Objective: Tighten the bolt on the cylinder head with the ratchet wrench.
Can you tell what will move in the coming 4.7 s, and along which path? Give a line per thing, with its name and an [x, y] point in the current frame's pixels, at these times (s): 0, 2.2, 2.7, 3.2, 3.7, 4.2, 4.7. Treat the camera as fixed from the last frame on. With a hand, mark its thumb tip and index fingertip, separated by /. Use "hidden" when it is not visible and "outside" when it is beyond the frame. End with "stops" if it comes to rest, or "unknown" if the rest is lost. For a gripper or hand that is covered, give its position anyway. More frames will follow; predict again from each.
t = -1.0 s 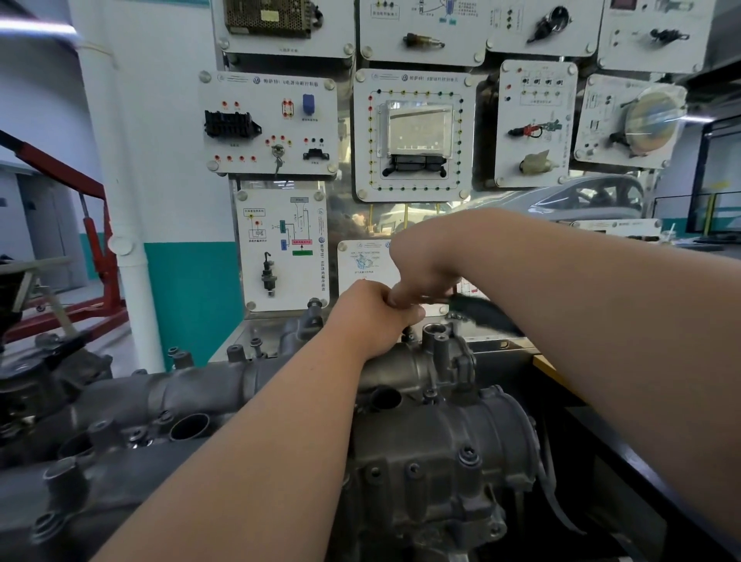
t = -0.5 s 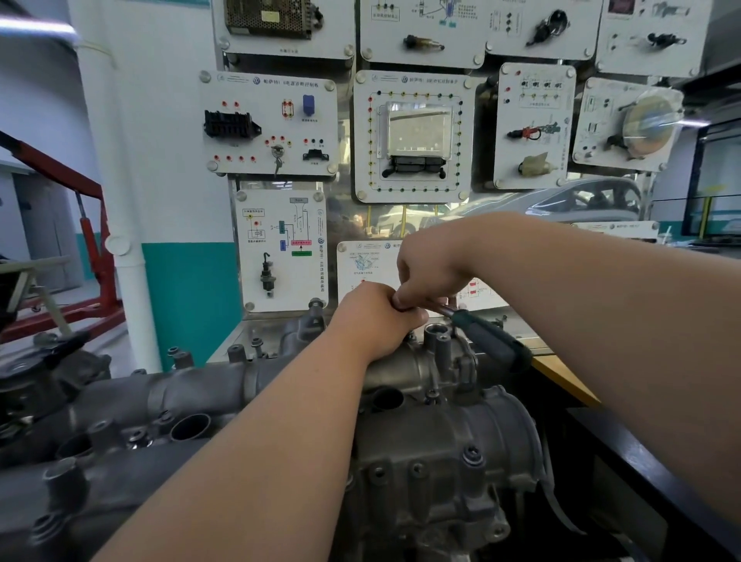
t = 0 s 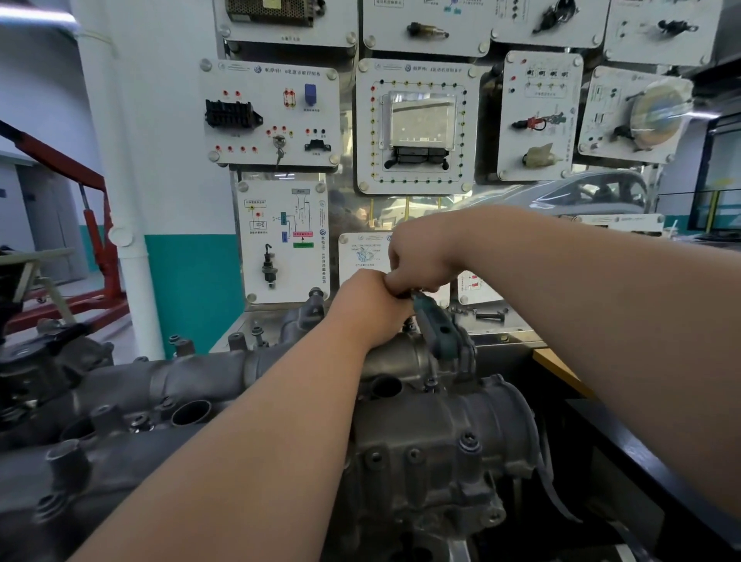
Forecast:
ratchet wrench with green and black handle: [428, 315] hidden [436, 301] [398, 283] [460, 300] [444, 311] [441, 319]

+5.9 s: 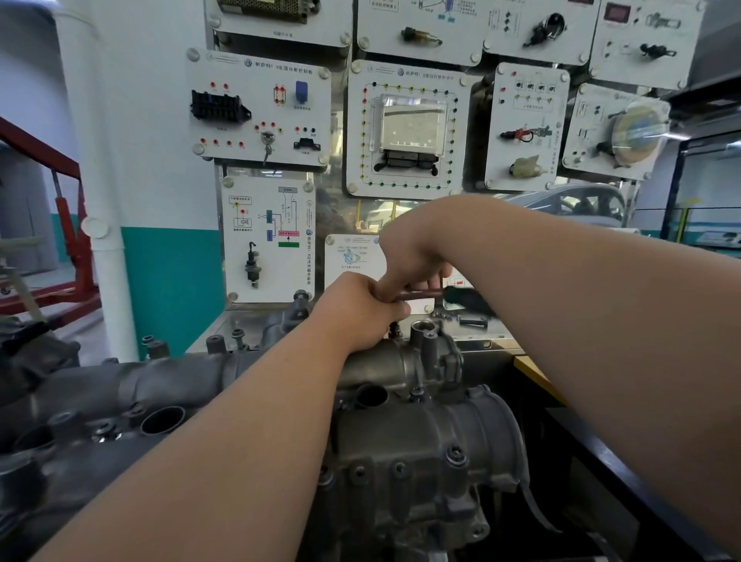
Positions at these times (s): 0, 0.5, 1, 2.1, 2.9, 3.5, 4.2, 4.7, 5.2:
ratchet wrench with green and black handle: [449, 295] [448, 288] [408, 320] [432, 325] [458, 284] [405, 280] [483, 276] [479, 279] hidden
left hand: [405, 305]/[391, 320] [406, 303]/[393, 311] [404, 305]/[387, 318] [401, 311]/[392, 320] [405, 305]/[389, 319] [395, 283]/[393, 306] [389, 259]/[397, 295] [382, 267]/[395, 302] [366, 286]/[385, 298]
right hand: [373, 296]/[407, 291] [375, 292]/[402, 294] [374, 287]/[403, 298] [376, 297]/[407, 300] [377, 294]/[394, 286] [392, 281]/[399, 308] [392, 275]/[432, 284] [391, 278]/[429, 287] [417, 297]/[406, 288]

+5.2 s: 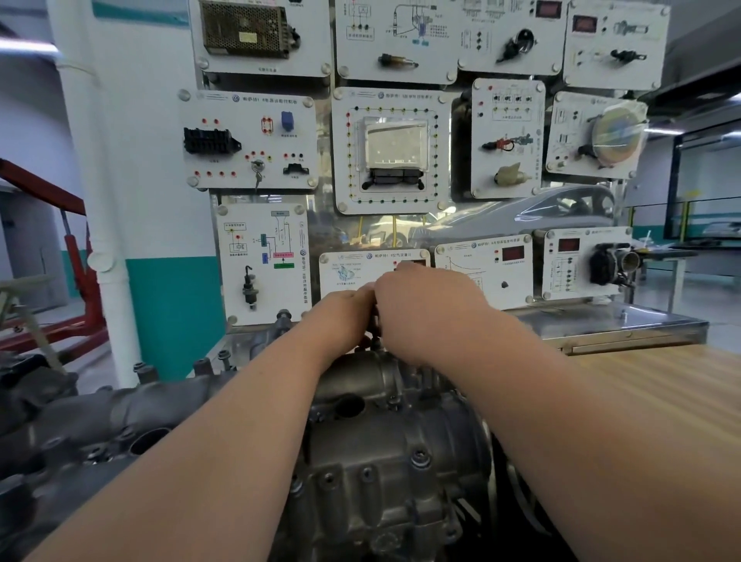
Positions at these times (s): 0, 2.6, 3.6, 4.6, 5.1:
ratchet wrench with green and black handle: hidden [389, 308] [410, 314] [339, 323] [344, 332]
left hand: [348, 302]/[366, 312] [358, 323]/[365, 333] [361, 312]/[370, 310] unknown
right hand: [390, 309]/[380, 301] [358, 301]/[374, 292] [366, 305]/[382, 291] [363, 321]/[342, 283] [340, 335]/[342, 308]

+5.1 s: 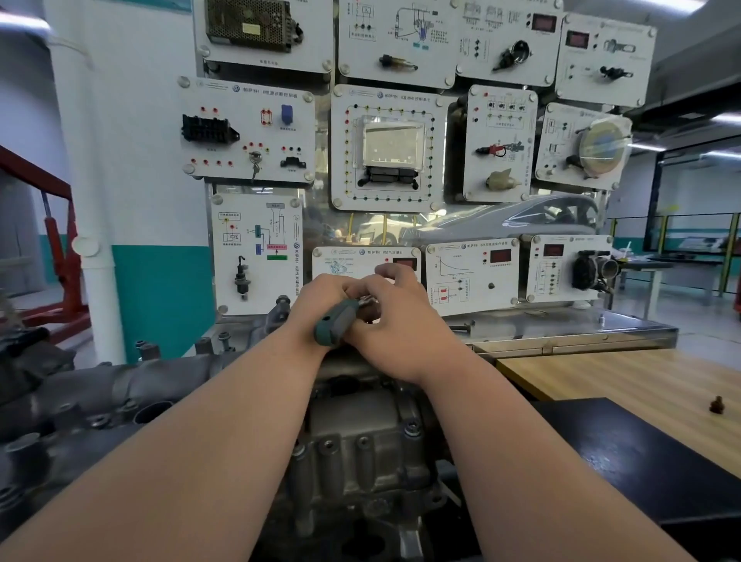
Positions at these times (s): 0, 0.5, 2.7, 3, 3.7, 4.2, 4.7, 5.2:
ratchet wrench with green and black handle: [342, 317] [370, 276] [417, 281] [381, 294] [376, 301] [427, 286] [388, 287] [428, 281]
left hand: [359, 309]/[364, 312] [359, 297]/[360, 300] [369, 302]/[377, 289] [357, 301]/[374, 303] [373, 287]/[379, 308] [377, 300]/[374, 321] [367, 301]/[369, 295] [372, 305]/[369, 322]
right hand: [339, 319]/[341, 294] [353, 284]/[359, 258] [378, 276]/[397, 291] [350, 284]/[372, 273] [347, 289]/[367, 256] [401, 269]/[404, 298] [354, 290]/[373, 271] [405, 283]/[395, 287]

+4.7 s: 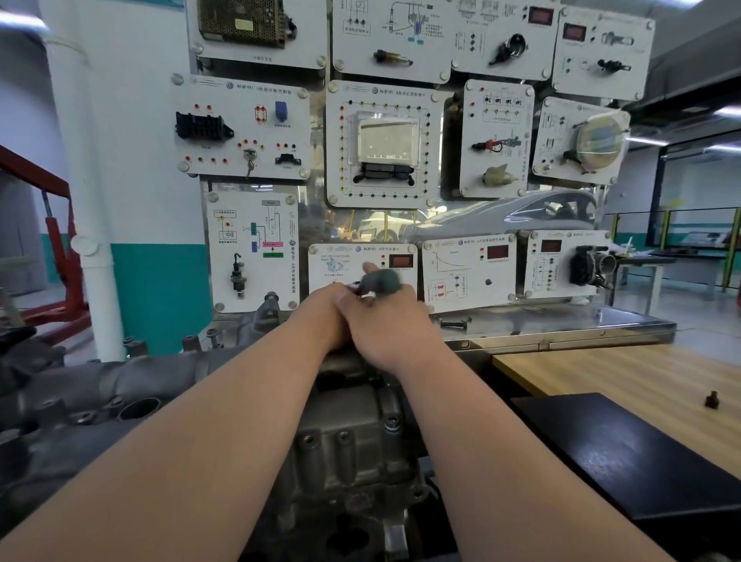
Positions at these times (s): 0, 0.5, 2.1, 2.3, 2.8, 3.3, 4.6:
ratchet wrench with green and black handle: [376, 283] [417, 277] [334, 286] [376, 282] [402, 280] [395, 286] [402, 278]
left hand: [356, 297]/[359, 292] [361, 302]/[358, 318] [347, 309]/[345, 289] [344, 302]/[354, 315] [346, 298]/[347, 307] [353, 299]/[358, 308] [357, 299]/[352, 289]
right hand: [341, 286]/[362, 267] [393, 279]/[385, 283] [335, 283]/[337, 271] [358, 285]/[363, 283] [352, 280]/[382, 273] [369, 286]/[372, 291] [371, 281]/[378, 291]

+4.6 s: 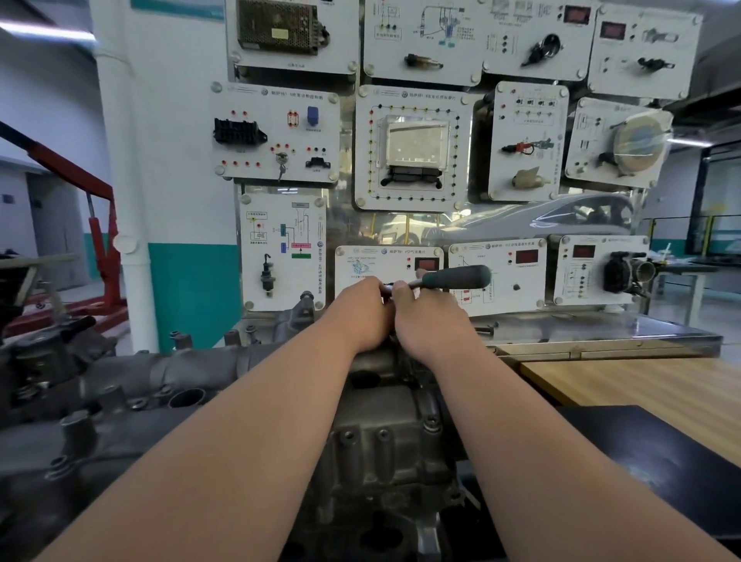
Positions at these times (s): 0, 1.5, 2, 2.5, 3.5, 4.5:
ratchet wrench with green and black handle: [435, 280] [398, 295] [453, 284] [406, 293] [436, 280] [442, 282]
right hand: [405, 283]/[410, 294] [367, 286]/[374, 281] [427, 293]/[421, 291] [377, 285]/[386, 280] [389, 283]/[404, 306] [408, 278]/[402, 312]

